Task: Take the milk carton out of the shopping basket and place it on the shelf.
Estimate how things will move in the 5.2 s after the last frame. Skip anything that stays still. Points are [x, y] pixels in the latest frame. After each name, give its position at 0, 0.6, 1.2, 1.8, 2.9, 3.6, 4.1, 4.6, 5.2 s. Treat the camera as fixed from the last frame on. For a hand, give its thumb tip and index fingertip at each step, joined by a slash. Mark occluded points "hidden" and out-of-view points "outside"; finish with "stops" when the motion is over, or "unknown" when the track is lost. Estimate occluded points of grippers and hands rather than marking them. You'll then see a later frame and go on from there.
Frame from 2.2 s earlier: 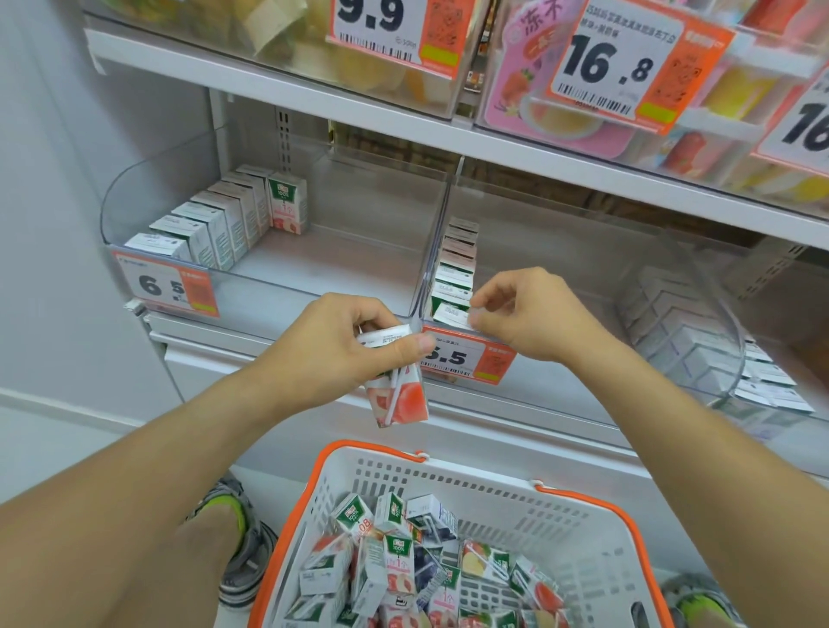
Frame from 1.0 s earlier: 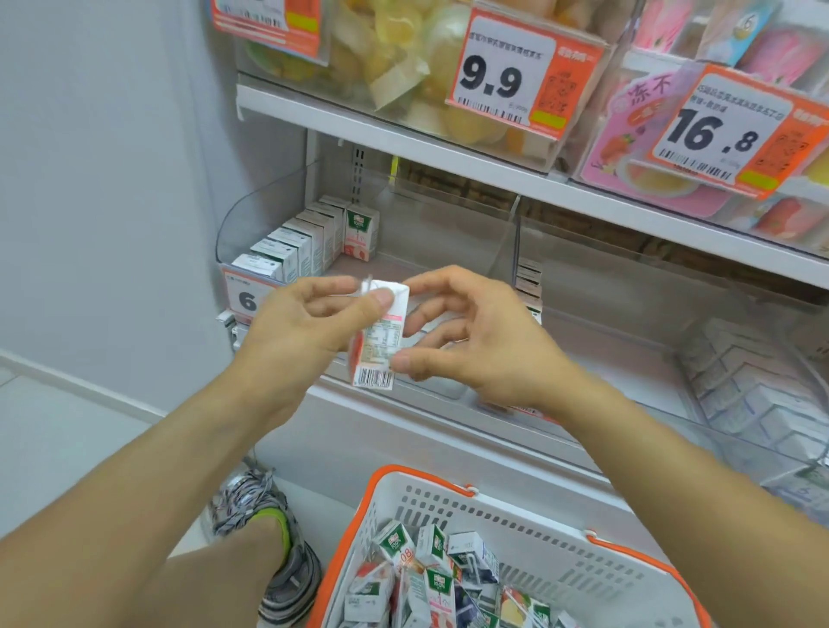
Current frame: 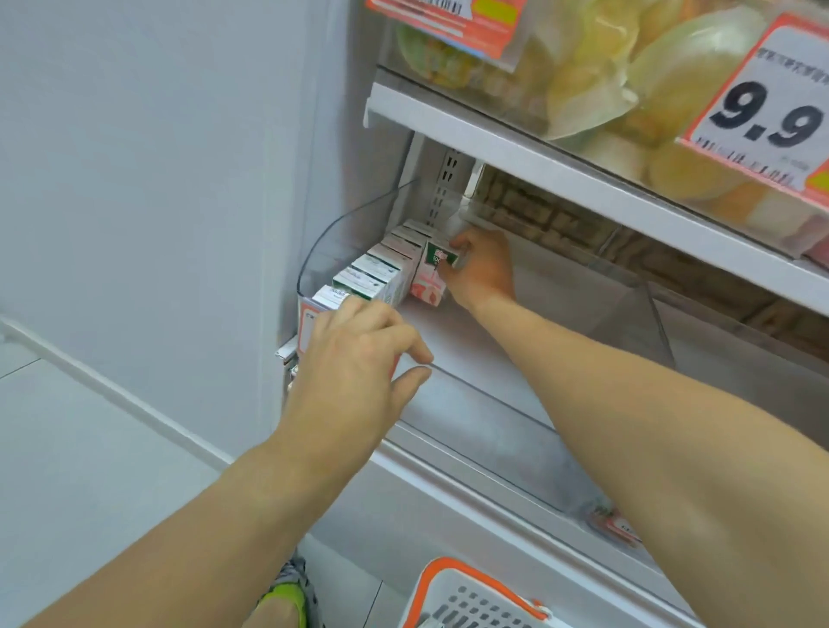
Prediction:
left hand: [426, 377]/[427, 362] [481, 408]/[479, 411] outside outside outside outside outside outside outside
right hand: [441, 263]/[449, 248] [567, 395]/[574, 395] outside outside outside outside outside outside outside

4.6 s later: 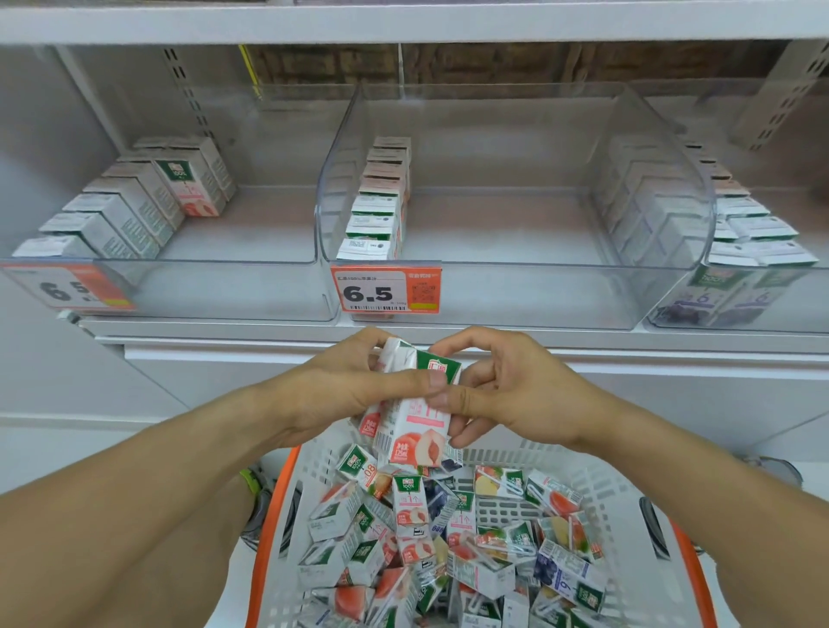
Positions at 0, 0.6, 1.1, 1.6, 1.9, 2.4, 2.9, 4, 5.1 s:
peach drink carton: [378, 401] [351, 363] [266, 332] [188, 144] [178, 169] [178, 173] [185, 190] stops
peach drink carton: [420, 412] [371, 405] [266, 375] [134, 189] [159, 211] [166, 213] stops
peach drink carton: hidden hidden hidden hidden hidden hidden hidden [352, 518] [399, 489]
peach drink carton: [411, 500] [411, 500] [411, 500] [411, 500] [411, 500] [411, 500] [411, 500] [403, 497] [446, 511]
left hand: [451, 393]/[418, 360] [375, 412]/[379, 352] [231, 385]/[254, 286] [103, 274]/[91, 245] [124, 278]/[95, 256] [121, 273]/[95, 255] [266, 324]/[265, 327] [354, 532]/[360, 501] [403, 503]/[381, 507]
right hand: [433, 399]/[431, 358] [393, 406]/[389, 359] [259, 388]/[258, 293] [141, 197]/[132, 129] [151, 214]/[136, 157] [169, 222]/[151, 162] [316, 393]/[300, 392] [390, 529]/[418, 500] [454, 540]/[457, 503]

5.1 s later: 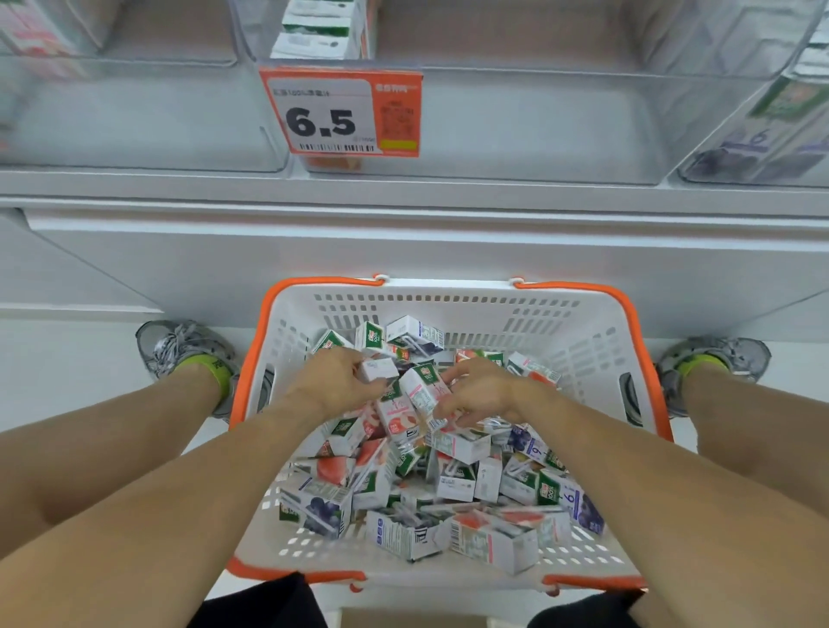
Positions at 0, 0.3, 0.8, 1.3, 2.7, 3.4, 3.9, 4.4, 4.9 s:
peach drink carton: [377, 372] [397, 335] [348, 264] [385, 251] outside outside outside outside outside
peach drink carton: [426, 391] [434, 330] [471, 266] [444, 241] outside outside outside [0, 19] [0, 19]
left hand: [382, 384]/[359, 388] [389, 297]/[398, 329] [361, 206]/[370, 258] [401, 209]/[406, 236] outside/[8, 48] outside outside [161, 201]/[169, 208] [360, 432]/[356, 414]
right hand: [433, 417]/[437, 383] [428, 365]/[433, 331] [453, 281]/[432, 276] [416, 243]/[424, 223] outside outside outside [205, 239]/[183, 235] [445, 450]/[452, 426]

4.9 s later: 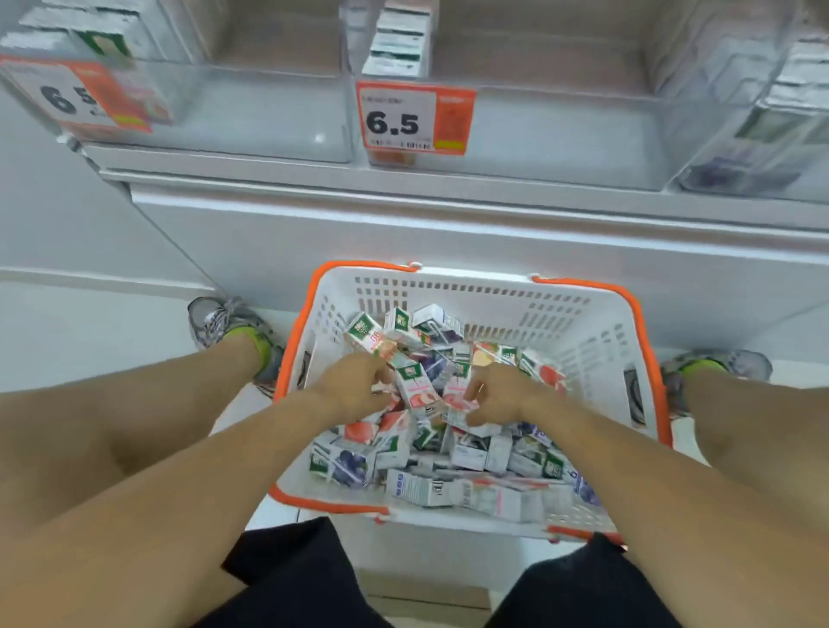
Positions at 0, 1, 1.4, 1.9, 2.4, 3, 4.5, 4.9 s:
peach drink carton: hidden [364, 394] [397, 369] [414, 224] [425, 253] [457, 247] [273, 117] [167, 28]
peach drink carton: [469, 417] [436, 387] [456, 376] [487, 219] [482, 252] [427, 245] [198, 78] outside
left hand: [388, 395]/[384, 381] [358, 418]/[359, 376] [400, 372]/[400, 342] [418, 142]/[396, 206] [473, 153]/[434, 240] [468, 183]/[429, 218] outside/[235, 44] outside
right hand: [462, 419]/[468, 401] [460, 407]/[448, 366] [459, 394]/[441, 336] [477, 144]/[474, 167] [459, 177]/[471, 207] [462, 225]/[457, 202] [236, 130]/[260, 37] [112, 87]/outside

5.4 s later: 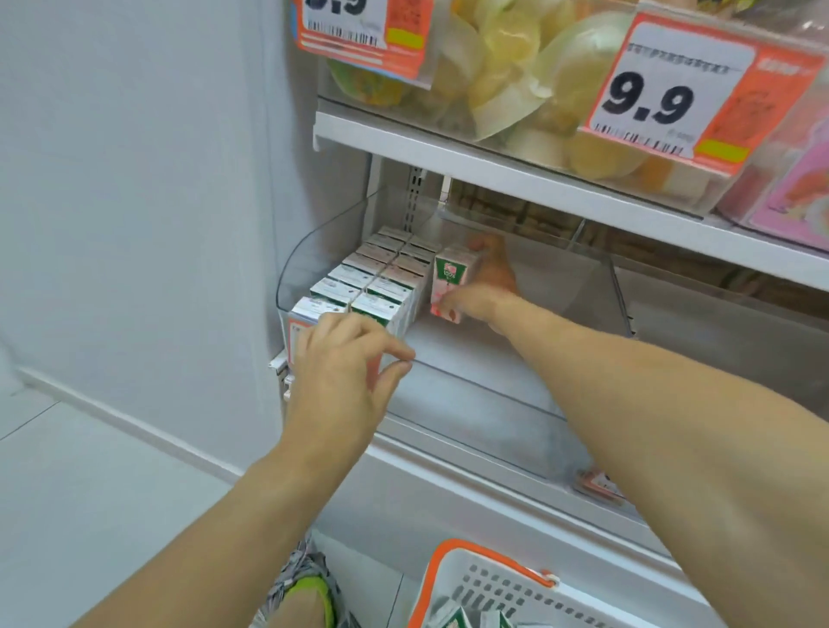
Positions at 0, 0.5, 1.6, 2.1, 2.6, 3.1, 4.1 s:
peach drink carton: [461, 256] [455, 258] [464, 278] stops
left hand: [407, 363]/[409, 356] [404, 364]/[409, 358] outside outside outside outside outside/[688, 591]
right hand: [436, 310]/[467, 251] [447, 299]/[456, 248] outside outside outside outside outside

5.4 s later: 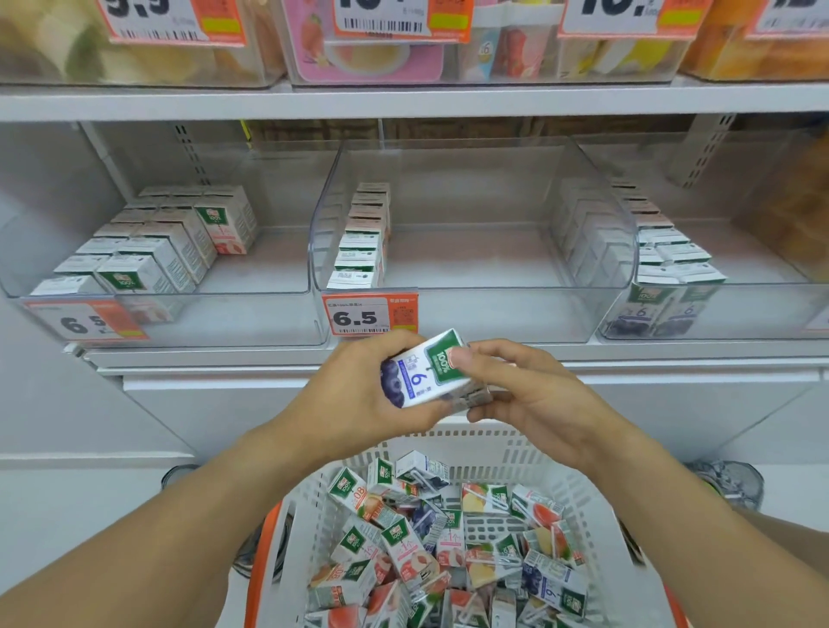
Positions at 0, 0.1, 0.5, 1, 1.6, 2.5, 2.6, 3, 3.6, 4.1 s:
grape drink carton: [425, 370] [418, 358] [402, 338] [410, 353] [616, 355] [683, 202] [669, 200] [665, 198] [666, 212] [666, 212]
grape drink carton: [469, 399] [460, 392] [460, 331] [446, 354] [634, 317] [680, 184] [665, 180] [669, 183] [694, 184] hidden
left hand: [452, 406]/[444, 357] [443, 393]/[429, 354] [425, 335]/[418, 332] [445, 380]/[417, 341] [603, 393]/[603, 299] [606, 294]/[610, 295] [603, 297]/[614, 292] [600, 302]/[618, 293] [600, 360]/[600, 360] [478, 559]/[476, 535]
right hand: [453, 356]/[446, 364] [466, 340]/[444, 367] [461, 363]/[462, 329] [452, 365]/[448, 346] [600, 364]/[618, 305] [663, 229]/[656, 182] [652, 223]/[643, 171] [653, 214]/[654, 185] [709, 345]/[718, 347] [554, 582]/[545, 547]

